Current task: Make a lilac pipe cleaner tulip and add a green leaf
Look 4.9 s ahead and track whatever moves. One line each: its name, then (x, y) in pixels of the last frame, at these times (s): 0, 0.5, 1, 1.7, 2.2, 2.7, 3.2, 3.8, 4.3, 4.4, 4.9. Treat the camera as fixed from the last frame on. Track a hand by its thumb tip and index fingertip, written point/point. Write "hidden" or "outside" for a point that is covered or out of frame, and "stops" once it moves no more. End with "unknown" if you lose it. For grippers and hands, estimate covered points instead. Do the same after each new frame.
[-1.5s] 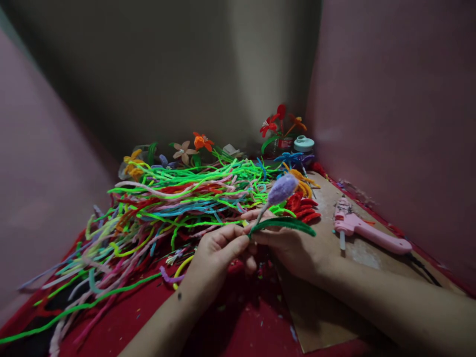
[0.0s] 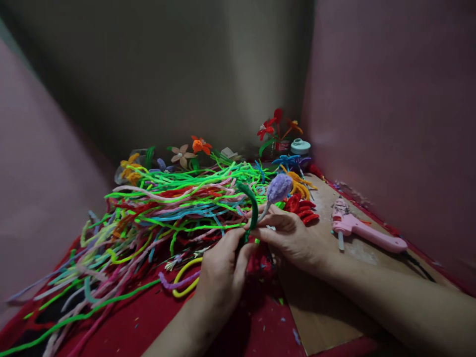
left hand: (251, 244)/(254, 237) (247, 240)/(253, 243) (254, 241)/(254, 256) (255, 241)/(249, 224) (249, 241)/(250, 229) (251, 238)/(255, 245) (253, 239)/(258, 250) (251, 238)/(254, 249) (252, 241)/(255, 255) (252, 241)/(254, 256) (245, 245)/(255, 244)
right hand: (253, 235)/(253, 234) (250, 238)/(249, 235) (257, 243)/(248, 240) (254, 230)/(257, 229) (251, 235)/(250, 234) (252, 235)/(250, 239) (254, 236)/(244, 231) (252, 235)/(247, 234) (256, 240)/(249, 233) (255, 240)/(249, 235) (253, 234)/(242, 227)

